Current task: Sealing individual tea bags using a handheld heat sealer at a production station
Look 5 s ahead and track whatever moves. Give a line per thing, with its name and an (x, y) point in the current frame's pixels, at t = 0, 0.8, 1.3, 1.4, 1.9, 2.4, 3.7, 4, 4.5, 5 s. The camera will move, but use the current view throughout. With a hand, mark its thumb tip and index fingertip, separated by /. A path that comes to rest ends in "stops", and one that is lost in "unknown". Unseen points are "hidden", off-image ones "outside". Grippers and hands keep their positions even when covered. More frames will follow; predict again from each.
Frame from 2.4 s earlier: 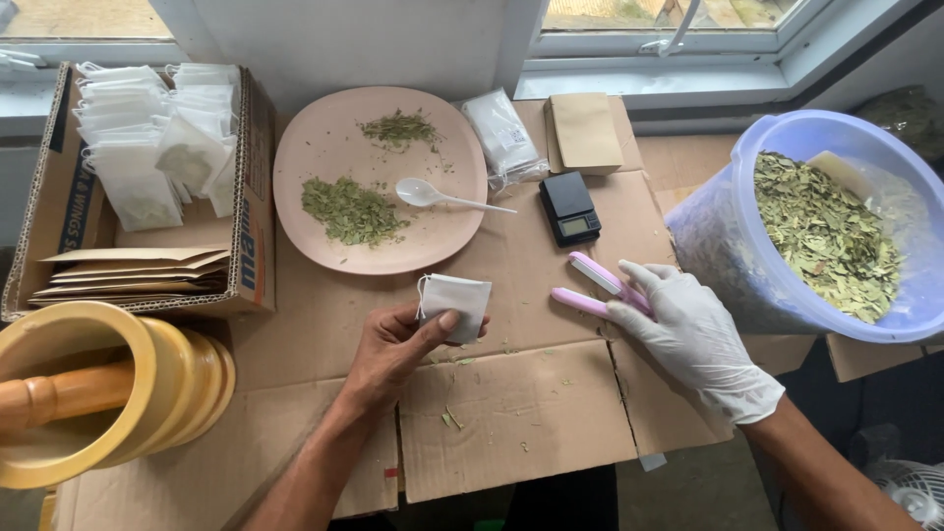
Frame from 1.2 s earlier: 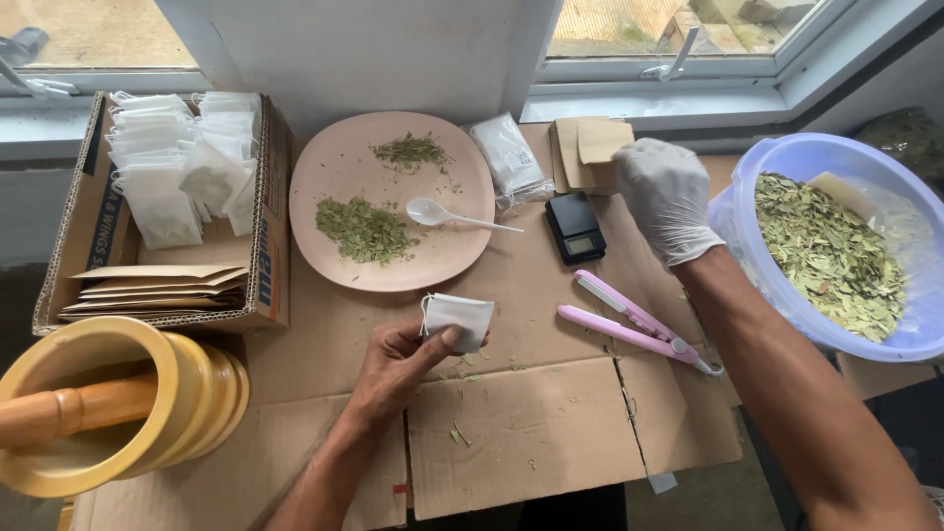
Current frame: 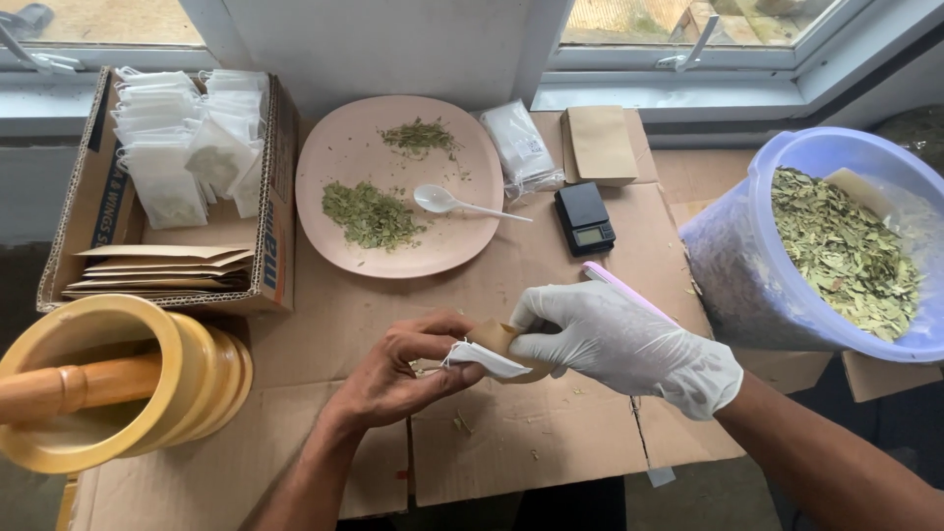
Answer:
white tea bag: (487, 360) (489, 349) (503, 318) (552, 279) (519, 330) (519, 326) (537, 383) (533, 388) (544, 371) (540, 357)
brown paper pouch: (504, 351) (494, 363) (483, 347) (475, 343) (486, 363) (504, 373) (495, 358) (496, 348) (511, 341) (514, 324)
left hand: (486, 374)/(487, 375) (481, 361)/(485, 364) (478, 362)/(482, 338) (475, 359)/(472, 340) (487, 371)/(470, 321) (485, 377)/(478, 320) (488, 360)/(504, 320) (496, 339)/(513, 335) (504, 335)/(515, 333) (526, 382)/(546, 282)
right hand: (508, 350)/(513, 339) (526, 322)/(512, 296) (540, 303)/(540, 293) (581, 276)/(576, 238) (535, 337)/(506, 325) (534, 337)/(505, 328) (522, 348)/(511, 346) (521, 342)/(516, 346) (533, 335)/(551, 341) (520, 325)/(516, 326)

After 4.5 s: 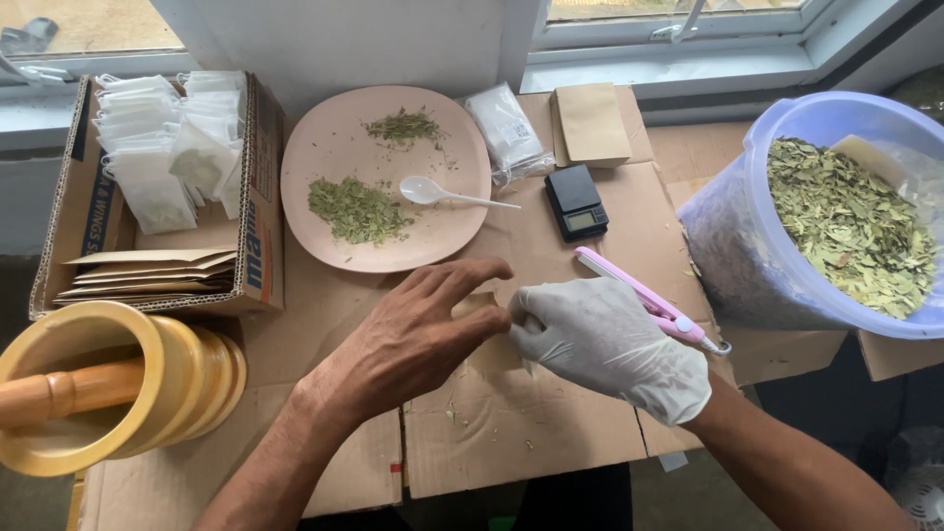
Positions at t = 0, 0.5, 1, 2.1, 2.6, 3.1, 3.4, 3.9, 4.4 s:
white tea bag: (529, 363) (528, 348) (531, 356) hidden (575, 279) (537, 290) (521, 277) (500, 283) (490, 293)
brown paper pouch: (490, 333) (494, 316) (503, 333) (504, 331) (496, 330) (497, 330) (489, 314) (468, 305) (464, 305)
left hand: (483, 328)/(493, 325) (508, 375)/(523, 272) (497, 372)/(528, 270) (507, 359)/(524, 279) (514, 359)/(490, 286) (525, 365)/(489, 283) (528, 354)/(469, 264) (514, 330)/(451, 258) (499, 328)/(459, 267)
right hand: (516, 326)/(537, 331) (505, 317)/(503, 317) (508, 348)/(517, 342) (517, 335)/(530, 333) (573, 297)/(575, 274) (545, 290)/(548, 285) (511, 292)/(512, 245) (506, 308)/(498, 251) (471, 314)/(473, 286)

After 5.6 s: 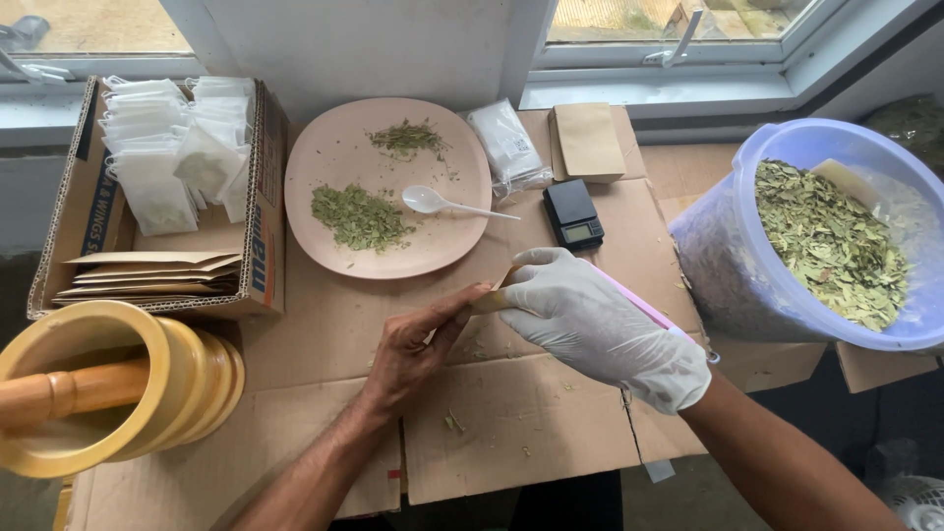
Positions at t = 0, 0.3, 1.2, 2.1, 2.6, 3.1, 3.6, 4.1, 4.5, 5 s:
brown paper pouch: (494, 299) (495, 306) (483, 299) (485, 303) (479, 289) (468, 300) (472, 311) (481, 303) (478, 304) (466, 325)
left hand: (471, 309)/(490, 283) (471, 313)/(491, 288) (462, 305)/(466, 280) (458, 315)/(459, 277) (449, 309)/(451, 272) (444, 299)/(454, 272) (458, 302)/(468, 277) (448, 293)/(457, 276) (438, 292)/(447, 277) (454, 289)/(458, 282)
right hand: (498, 317)/(493, 312) (511, 328)/(507, 326) (493, 309)/(484, 287) (504, 276)/(486, 261) (510, 263)/(500, 237) (504, 285)/(494, 260) (496, 289)/(484, 272) (499, 292)/(498, 267) (498, 286)/(508, 251) (490, 289)/(489, 291)

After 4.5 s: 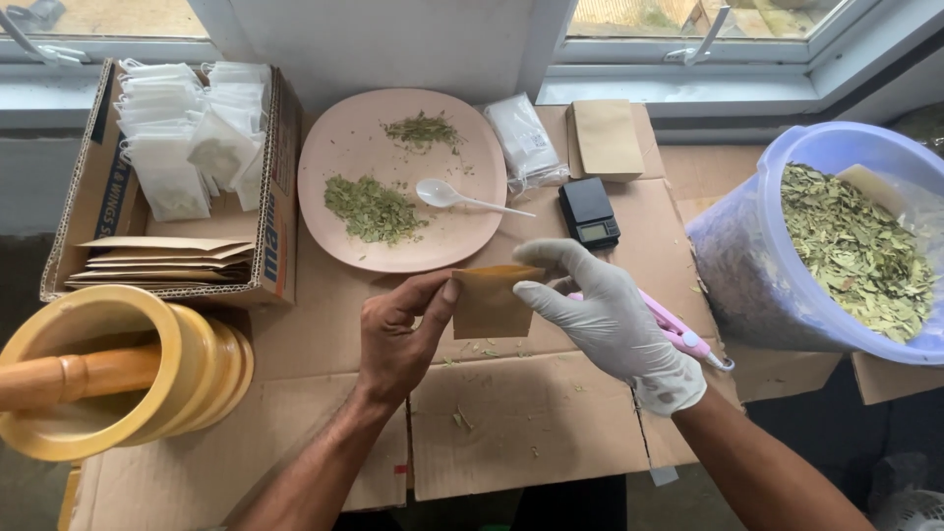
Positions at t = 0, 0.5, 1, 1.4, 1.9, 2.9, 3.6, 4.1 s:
brown paper pouch: (493, 301) (480, 321) (495, 304) (479, 303) (489, 308) (503, 351) stops
left hand: (452, 287)/(462, 272) (469, 284)/(473, 278) (494, 305)/(501, 295) (482, 298)/(483, 303) (475, 291)/(484, 313) (490, 305)/(489, 306) (491, 301)/(491, 303) (497, 306)/(495, 306)
right hand: (514, 283)/(525, 248) (505, 286)/(504, 288) (528, 271)/(526, 274) (625, 313)/(662, 254) (625, 337)/(648, 291) (523, 310)/(528, 309) (533, 306)/(538, 306) (511, 311)/(521, 307)

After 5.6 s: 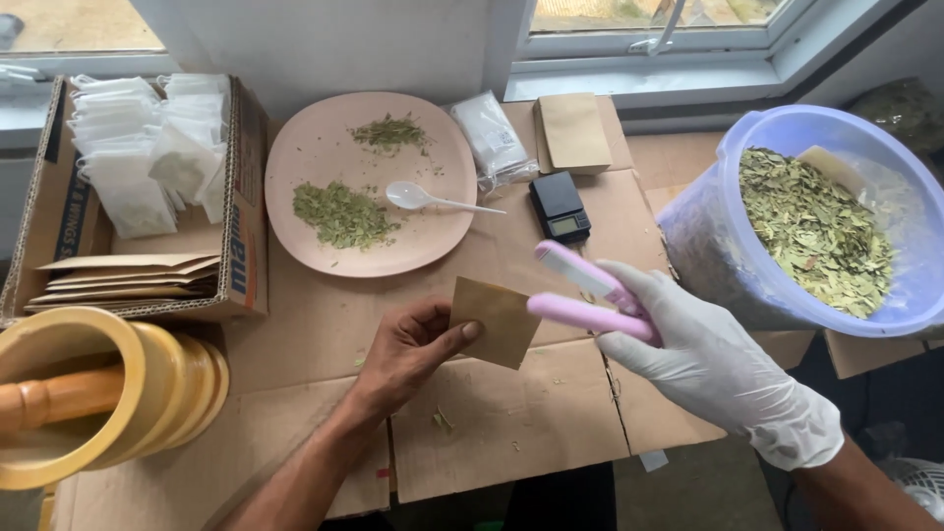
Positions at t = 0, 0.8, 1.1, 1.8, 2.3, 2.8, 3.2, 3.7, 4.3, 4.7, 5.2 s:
pink handheld heat sealer: (605, 298) (544, 311) (547, 311) (547, 303) (544, 301) (541, 296) stops
left hand: (471, 330)/(484, 309) (478, 336)/(487, 321) (480, 338)/(489, 326) (480, 339)/(488, 332) (478, 335)/(486, 330) (472, 328)/(481, 326) (470, 327)/(481, 323) (469, 325)/(480, 324) (472, 326)/(483, 324) stops
right hand: (615, 339)/(601, 274) (545, 338)/(561, 320) (546, 332)/(566, 323) (549, 322)/(569, 313) (546, 320)/(572, 314) (544, 317)/(563, 305) (544, 316)/(557, 298) (544, 316)/(557, 299) (544, 316)/(554, 296) (540, 315)/(543, 285) (537, 317)/(540, 287)

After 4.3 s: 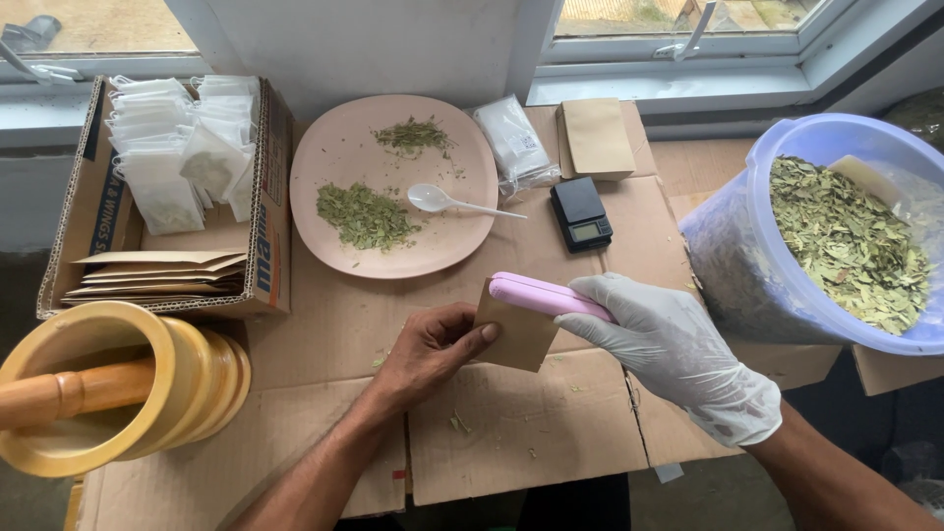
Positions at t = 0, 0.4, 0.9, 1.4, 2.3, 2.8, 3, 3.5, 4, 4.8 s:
brown paper pouch: (516, 327) (513, 328) (510, 330) (510, 330) (481, 289) (493, 292) (498, 297) (486, 328) (167, 183) (180, 249)
pink handheld heat sealer: (563, 299) (560, 300) (558, 301) (559, 305) (612, 305) (634, 313) stops
left hand: (493, 330)/(503, 329) (497, 327)/(504, 325) (498, 330)/(507, 325) (500, 329)/(508, 326) (469, 297)/(477, 283) (483, 301)/(488, 289) (463, 299)/(448, 246) (456, 321)/(472, 313) (85, 158)/(82, 189) (89, 252)/(107, 257)
right hand: (566, 322)/(576, 302) (563, 322)/(565, 291) (560, 324)/(562, 293) (560, 328)/(562, 288) (604, 337)/(616, 273) (511, 323)/(517, 296) (517, 323)/(519, 303) (504, 326)/(522, 316) (584, 293)/(583, 256) (653, 315)/(641, 278)

